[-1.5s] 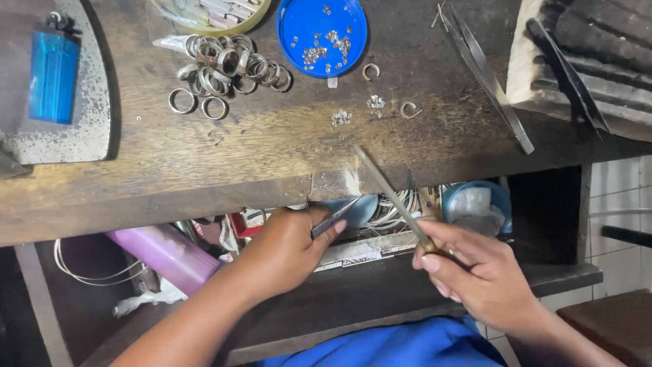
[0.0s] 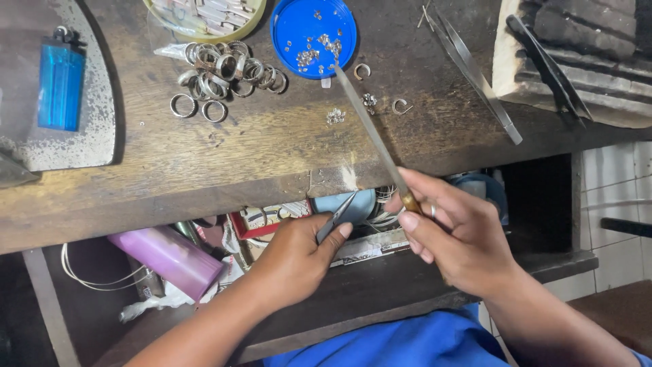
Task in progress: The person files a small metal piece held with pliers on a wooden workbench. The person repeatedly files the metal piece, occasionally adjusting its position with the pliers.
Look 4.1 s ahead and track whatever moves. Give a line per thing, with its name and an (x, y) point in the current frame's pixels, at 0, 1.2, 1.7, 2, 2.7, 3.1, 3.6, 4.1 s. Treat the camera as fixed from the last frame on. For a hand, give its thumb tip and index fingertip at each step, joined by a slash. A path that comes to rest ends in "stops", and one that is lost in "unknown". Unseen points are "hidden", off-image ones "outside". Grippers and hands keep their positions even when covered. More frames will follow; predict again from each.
metal file with wooden handle: (389, 166) (381, 226) (380, 174) (365, 191) (364, 183) (362, 177) (418, 241) (408, 242)
needle-nose pliers: (333, 221) (342, 223) (349, 242) (348, 248) (347, 248) (346, 243) (333, 217) (332, 219)
tiny metal piece: (358, 191) (357, 188) (371, 214) (381, 232) (380, 231) (378, 224) (360, 191) (358, 192)
left hand: (348, 228)/(324, 253) (357, 225)/(349, 251) (356, 250)/(339, 262) (357, 258)/(337, 267) (357, 256)/(342, 262) (356, 251)/(335, 262) (341, 220)/(324, 240) (342, 220)/(323, 242)
right hand: (407, 221)/(404, 169) (398, 253)/(382, 219) (395, 230)/(399, 180) (384, 236)/(382, 191) (383, 234)/(386, 191) (381, 228)/(386, 184) (443, 264)/(421, 234) (432, 269)/(413, 240)

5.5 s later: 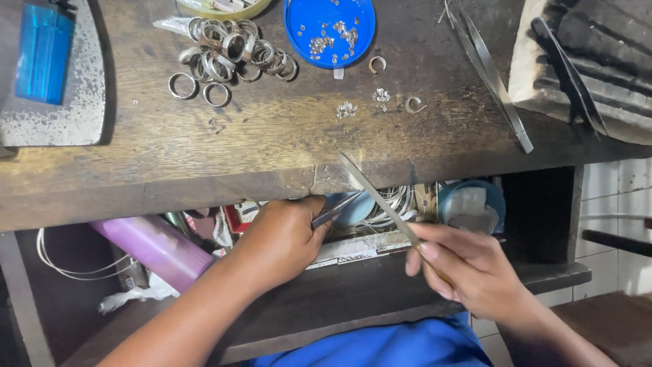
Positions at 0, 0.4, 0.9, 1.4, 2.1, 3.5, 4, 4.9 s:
metal file with wooden handle: (403, 226) (413, 236) (413, 238) (413, 238) (374, 165) (370, 156) (395, 169) (398, 240)
needle-nose pliers: (331, 213) (333, 215) (333, 215) (332, 214) (342, 236) (344, 234) (327, 215) (330, 217)
tiny metal piece: (365, 190) (366, 190) (366, 191) (366, 190) (377, 221) (380, 217) (356, 188) (358, 187)
left hand: (326, 224)/(320, 227) (329, 224)/(321, 227) (331, 223)/(320, 232) (330, 221)/(319, 232) (356, 244)/(324, 256) (356, 245)/(329, 253) (339, 219)/(316, 239) (340, 219)/(325, 243)
right hand: (429, 253)/(408, 223) (440, 263)/(419, 235) (437, 263)/(417, 233) (438, 260)/(415, 235) (380, 221)/(391, 178) (384, 219)/(396, 172) (411, 219)/(411, 174) (415, 261)/(397, 230)

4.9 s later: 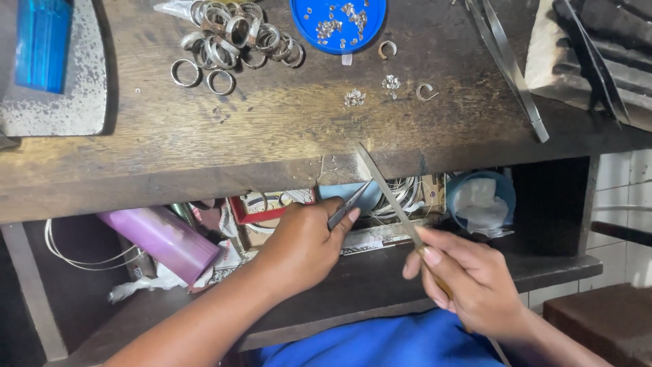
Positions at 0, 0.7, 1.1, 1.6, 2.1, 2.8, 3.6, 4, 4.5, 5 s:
metal file with wooden handle: (414, 234) (404, 190) (409, 229) (417, 242) (420, 240) (378, 152) (381, 147) (388, 145) stops
needle-nose pliers: (343, 210) (342, 208) (343, 209) (343, 209) (343, 209) (356, 230) (358, 237) (359, 235) stops
tiny metal piece: (372, 179) (370, 178) (372, 179) (372, 178) (372, 180) (392, 210) (398, 217) (399, 215) (399, 213) hidden
left hand: (354, 212)/(338, 237) (355, 213)/(337, 239) (355, 214)/(347, 232) (355, 214)/(343, 237) (354, 215)/(355, 226) (371, 239)/(351, 254) (373, 248)/(347, 258) (372, 246)/(348, 255) (372, 245)/(350, 256) (367, 239)/(343, 252)
right hand: (431, 256)/(413, 224) (431, 223)/(413, 187) (428, 254)/(413, 222) (439, 270)/(421, 235) (442, 269)/(423, 237) (396, 217)/(402, 160) (410, 218)/(402, 161) (411, 217)/(408, 157) (410, 216)/(405, 156) (399, 218)/(410, 156)

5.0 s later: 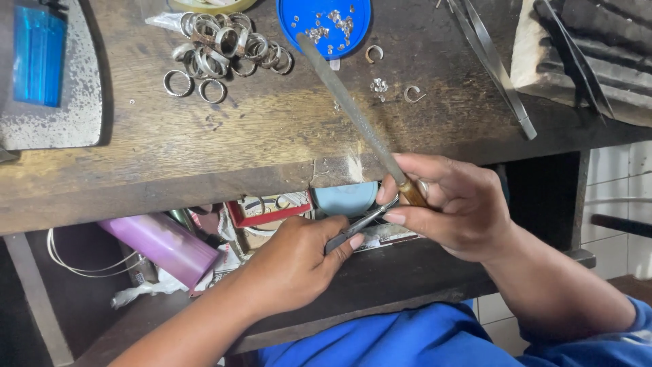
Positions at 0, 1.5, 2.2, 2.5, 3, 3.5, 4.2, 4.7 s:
metal file with wooden handle: (377, 145) (425, 235) (404, 208) (428, 225) (435, 215) (416, 215) (417, 215) (419, 221)
needle-nose pliers: (349, 231) (334, 210) stops
left hand: (359, 239)/(336, 253) (341, 211)/(323, 228) (335, 206)/(327, 230) (343, 210)/(321, 229) (332, 216)/(323, 221) (333, 214)/(325, 223) (337, 213)/(323, 228) (337, 212)/(321, 229)
right hand: (389, 218)/(396, 158) (450, 258)/(428, 225) (432, 225)/(406, 206) (455, 249)/(438, 217) (465, 240)/(448, 210) (446, 238)/(429, 210) (445, 238)/(428, 212) (448, 244)/(429, 215)

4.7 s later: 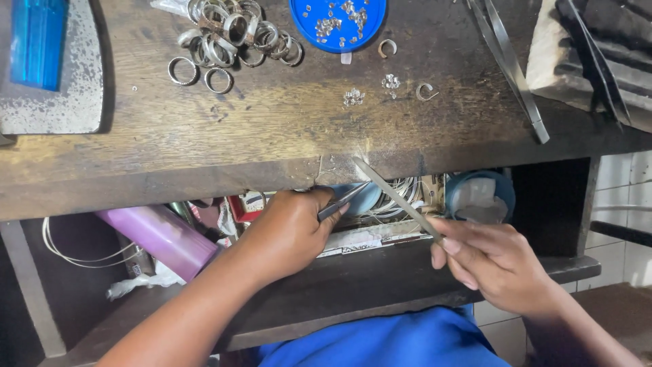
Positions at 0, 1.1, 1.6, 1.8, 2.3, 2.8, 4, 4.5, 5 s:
metal file with wooden handle: (423, 222) (388, 178) (384, 171) (382, 171) (380, 164) (425, 233) (402, 211) (418, 231) (417, 231)
needle-nose pliers: (336, 205) (355, 238) (353, 236) (353, 235) (350, 229) (337, 209) stops
tiny metal piece: (371, 180) (392, 227) (391, 224) (391, 223) (389, 214) (367, 183) stops
left hand: (339, 210)/(322, 227) (370, 247)/(337, 252) (368, 246)/(336, 249) (367, 245)/(336, 248) (361, 239)/(336, 245) (348, 212)/(329, 232) (347, 211)/(326, 236) (347, 211)/(327, 233) (345, 212)/(332, 234)
right hand: (451, 247)/(434, 216) (399, 227)/(416, 183) (399, 224)/(414, 182) (398, 223)/(412, 180) (395, 216)/(409, 173) (452, 263)/(433, 227) (425, 238)/(406, 204) (443, 261)/(425, 230) (442, 260)/(425, 229)

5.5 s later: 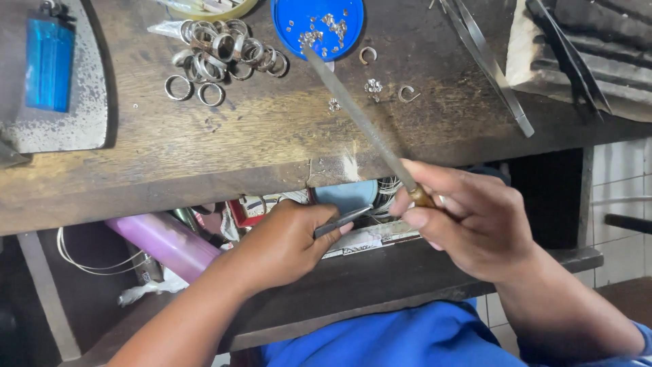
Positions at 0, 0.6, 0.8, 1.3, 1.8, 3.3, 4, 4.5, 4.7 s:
metal file with wooden handle: (384, 150) (366, 175) (365, 173) (393, 170) (381, 240) (423, 226) (385, 195) (408, 219) (385, 196)
needle-nose pliers: (337, 222) (343, 236) (343, 236) (327, 209) (332, 205) stops
tiny metal piece: (372, 206) (382, 226) (382, 225) (359, 185) (363, 182) stops
left hand: (350, 230)/(318, 242) (356, 247)/(328, 250) (357, 247)/(329, 250) (340, 213)/(310, 230) (334, 214)/(337, 222) (339, 210)/(320, 229) (332, 210)/(322, 230) (340, 209)/(319, 228) (337, 208)/(320, 230)
right hand: (409, 212)/(406, 162) (384, 230)/(391, 179) (385, 229)/(391, 178) (415, 219)/(411, 174) (406, 258)/(381, 232) (448, 251)/(429, 220) (414, 221)/(393, 190) (433, 244)/(415, 213) (413, 223)/(392, 191)

